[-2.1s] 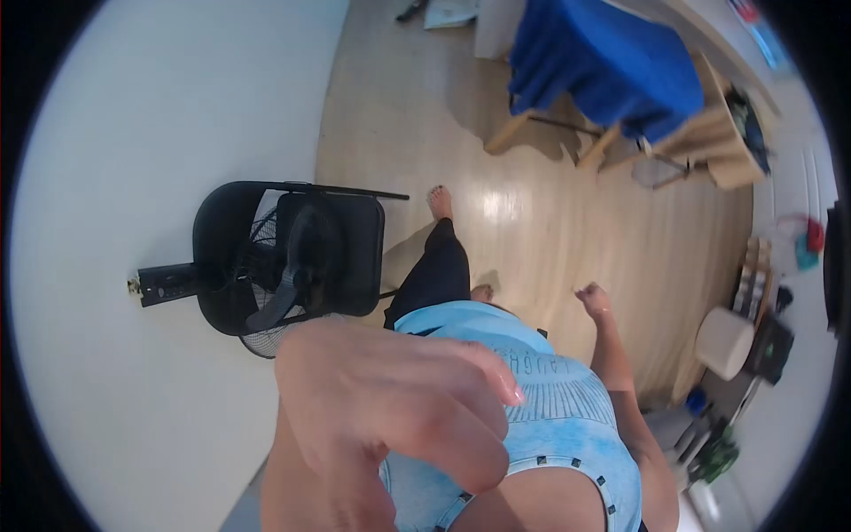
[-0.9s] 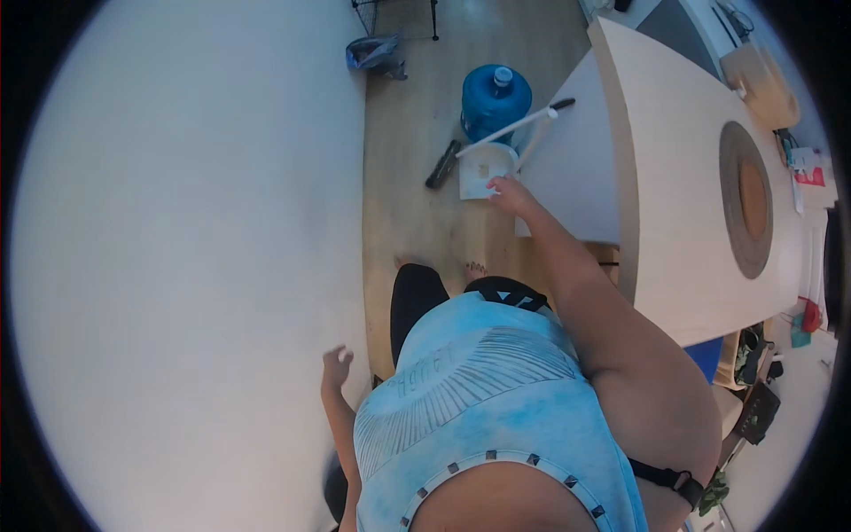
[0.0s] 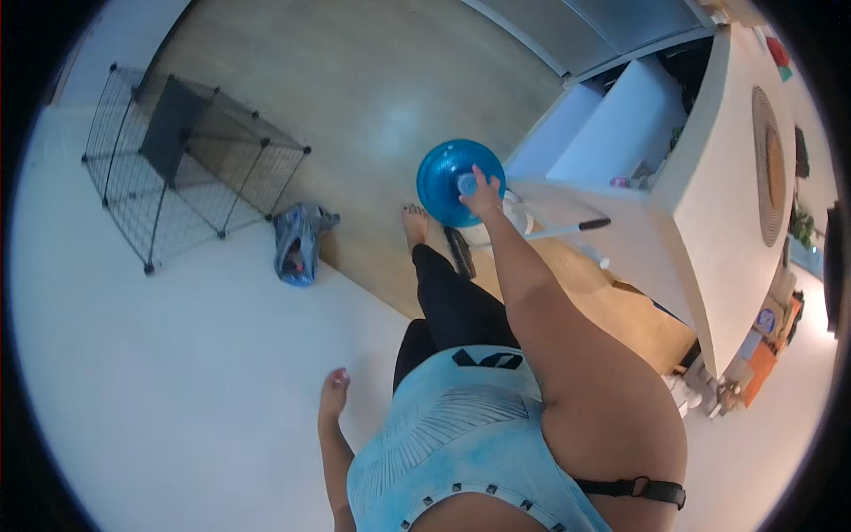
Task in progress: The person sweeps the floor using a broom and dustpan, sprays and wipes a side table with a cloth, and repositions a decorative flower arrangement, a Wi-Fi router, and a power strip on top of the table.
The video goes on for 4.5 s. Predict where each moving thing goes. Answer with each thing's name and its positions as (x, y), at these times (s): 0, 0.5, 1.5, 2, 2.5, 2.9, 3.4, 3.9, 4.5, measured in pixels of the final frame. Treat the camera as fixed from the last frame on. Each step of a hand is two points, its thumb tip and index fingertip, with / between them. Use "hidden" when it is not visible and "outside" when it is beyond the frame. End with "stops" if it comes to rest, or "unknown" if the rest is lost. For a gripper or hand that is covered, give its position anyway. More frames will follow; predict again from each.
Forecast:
blue water jug: (457, 182) (457, 189) (454, 155) stops
white-handled broom: (525, 237) (525, 237) (511, 242) (490, 262) (374, 188) (264, 66) (240, 27) (401, 42) outside
left hand: (345, 371)/(341, 366) (300, 240)/(301, 240) (317, 167)/(316, 168) (254, 190)/(254, 181) (184, 99)/(180, 89) (178, 99)/(176, 94) (178, 73)/(176, 68) (213, 15)/(213, 10) outside
right hand: (460, 194)/(477, 163) (462, 188)/(468, 168) (528, 238)/(530, 229) (524, 288)/(529, 279) (406, 213)/(417, 207) (282, 71)/(287, 72) (251, 17)/(261, 20) (408, 43)/(414, 39) outside

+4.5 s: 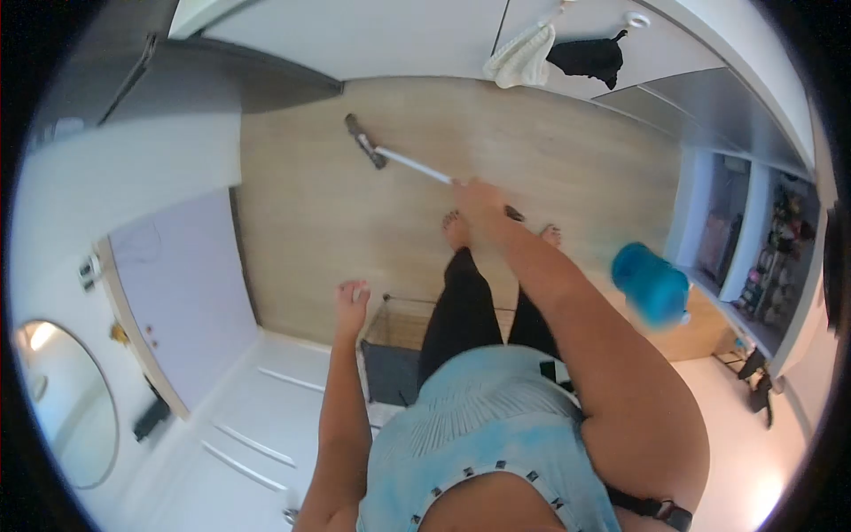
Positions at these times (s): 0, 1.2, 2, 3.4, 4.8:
blue water jug: (650, 283) (650, 283) (650, 283) (650, 283) (732, 229)
white-handled broom: (422, 168) (670, 237) (694, 262) (694, 262) (642, 306)
left hand: (368, 288)/(364, 280) (552, 199)/(549, 192) (633, 154)/(630, 149) (704, 221)/(700, 217) (772, 264)/(782, 256)
right hand: (461, 185)/(465, 181) (673, 292)/(670, 278) (688, 304)/(688, 295) (675, 289)/(674, 286) (609, 343)/(621, 337)

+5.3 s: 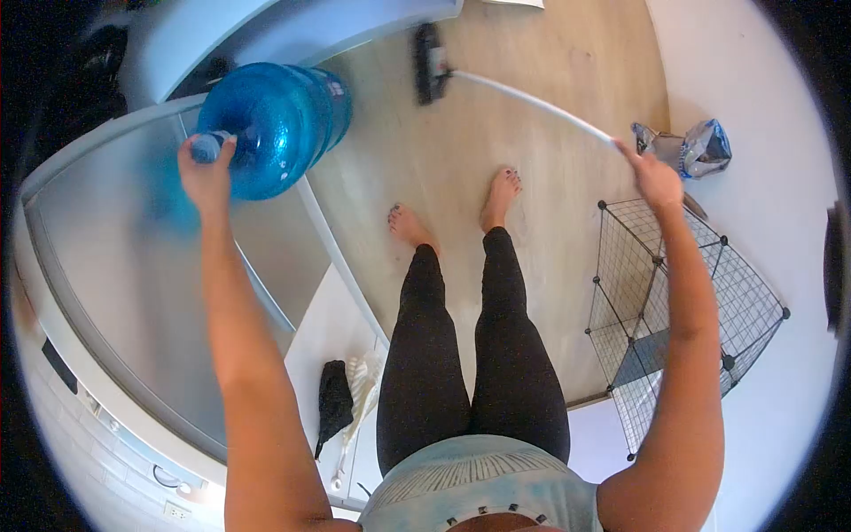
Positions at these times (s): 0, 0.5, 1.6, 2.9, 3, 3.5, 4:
blue water jug: (270, 126) (283, 113) (329, 85) stops
white-handled broom: (545, 106) (477, 174) (694, 140) (703, 78) (717, 161) (698, 231) (688, 229)
white long-handled dustpan: (516, 3) (516, 3) (516, 3) outside outside outside outside
left hand: (232, 134)/(198, 133) (249, 111)/(217, 110) outside unknown
right hand: (644, 167)/(620, 139) (587, 211)/(555, 188) (723, 210)/(717, 185) (710, 126)/(691, 121) (721, 208)/(705, 203) (696, 269)/(694, 271) (708, 276)/(690, 273)

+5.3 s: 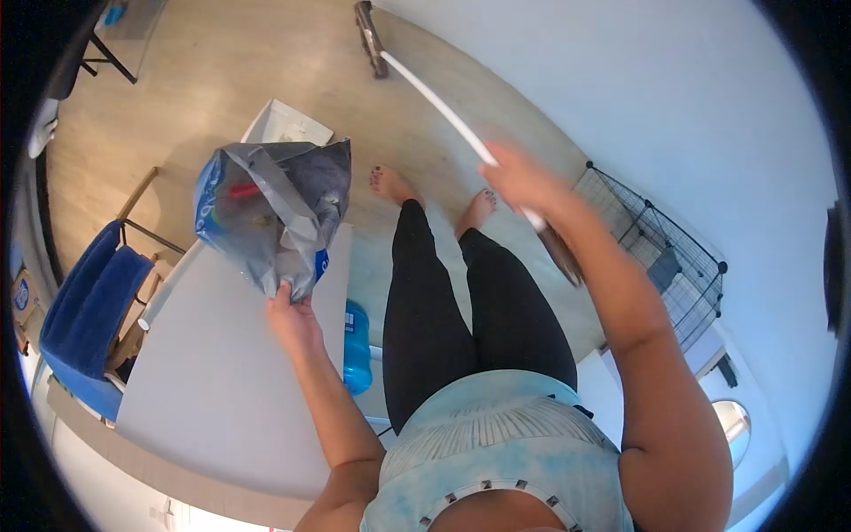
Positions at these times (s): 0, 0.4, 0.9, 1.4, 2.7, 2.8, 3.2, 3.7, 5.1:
white-handled broom: (449, 117) (535, 196) (364, 90) (384, 154) (275, 1) outside outside outside (214, 46)
white long-handled dustpan: (289, 128) (289, 128) (289, 128) (289, 128) (289, 128) (289, 128) (289, 128) (289, 128) (291, 181)
gray-blue plastic trash bag: (274, 210) (290, 210) (288, 213) (296, 210) (210, 194) (215, 191) (222, 199) (230, 200) (251, 200)
left hand: (283, 279)/(278, 269) (285, 277)/(281, 266) (281, 278)/(277, 268) (279, 273)/(277, 265) (144, 218)/(150, 219) (145, 223)/(151, 223) (144, 233)/(149, 234) (181, 222)/(186, 223) (267, 315)/(278, 311)
right hand: (484, 168)/(483, 157) (549, 237)/(552, 235) (388, 121)/(396, 125) (423, 201)/(422, 187) (307, 2)/(317, 5) (272, 0)/(282, 2) outside outside outside

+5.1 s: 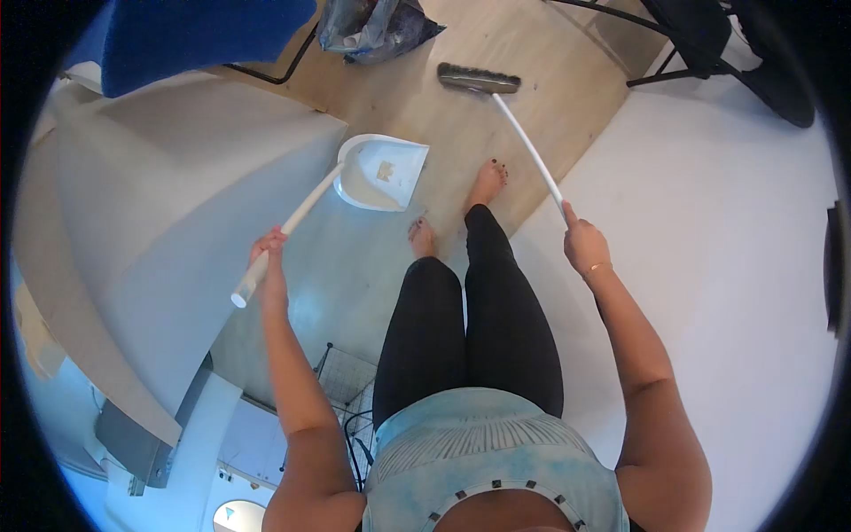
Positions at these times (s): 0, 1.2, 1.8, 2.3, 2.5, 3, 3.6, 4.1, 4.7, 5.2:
white-handled broom: (532, 153) (538, 207) (508, 252) (439, 297) (484, 306) (433, 292) (410, 283) (519, 280) (525, 226) (419, 301)
white long-handled dustpan: (376, 173) (363, 238) (358, 241) (358, 232) (363, 229) (362, 221) (351, 217) (366, 211) (355, 207) (353, 206)
left hand: (279, 244)/(283, 249) (293, 304)/(291, 300) (297, 308)/(296, 306) (296, 307)/(293, 304) (297, 301)/(295, 299) (294, 306)/(293, 306) (295, 308)/(294, 308) (289, 303)/(288, 301) (285, 312)/(286, 312) (285, 309)/(283, 309)
right hand: (575, 233)/(570, 200) (528, 243)/(536, 234) (500, 309)/(511, 287) (440, 354)/(454, 335) (470, 343)/(488, 327) (439, 354)/(453, 329) (432, 345)/(437, 319) (507, 328)/(522, 307) (519, 277)/(533, 252) (446, 356)/(451, 329)

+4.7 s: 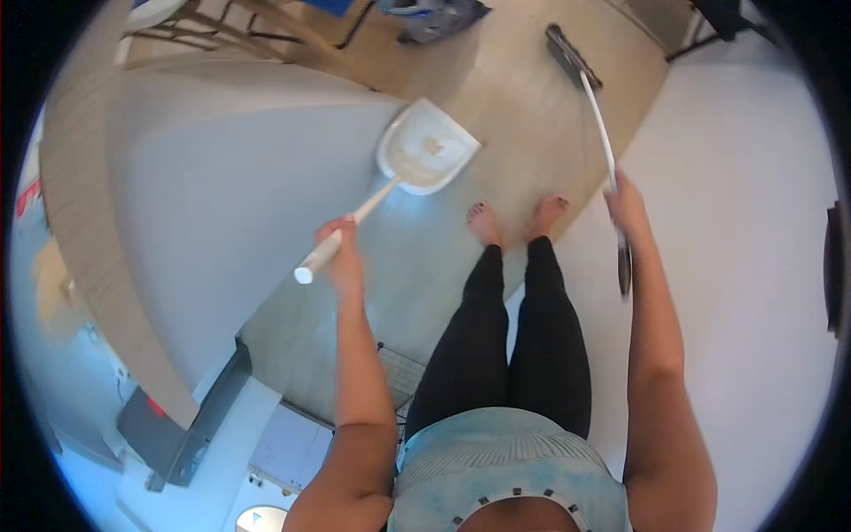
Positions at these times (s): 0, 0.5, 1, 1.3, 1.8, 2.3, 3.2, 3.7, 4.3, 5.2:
white-handled broom: (604, 136) (506, 219) (612, 176) (620, 174) (624, 173) (578, 150) (524, 249) (671, 305) (746, 167) outside
white long-handled dustpan: (424, 150) (421, 153) (428, 146) (428, 146) (428, 146) (426, 149) (423, 162) (487, 149) outside outside
left hand: (351, 218)/(351, 223) (350, 215)/(347, 221) (348, 76)/(310, 12) (267, 86)/(218, 70) (459, 191)/(443, 187) (342, 216)/(338, 217) (347, 227)/(345, 223) (245, 315)/(251, 311) (227, 318)/(244, 318) (220, 234)/(226, 230)
right hand: (607, 189)/(615, 166) (539, 286)/(541, 253) (615, 246)/(626, 221) (635, 249)/(641, 225) (638, 244)/(645, 220) (584, 206)/(590, 185) (531, 290)/(531, 290) (657, 384)/(675, 351) (753, 259)/(753, 225) (750, 198)/(740, 74)

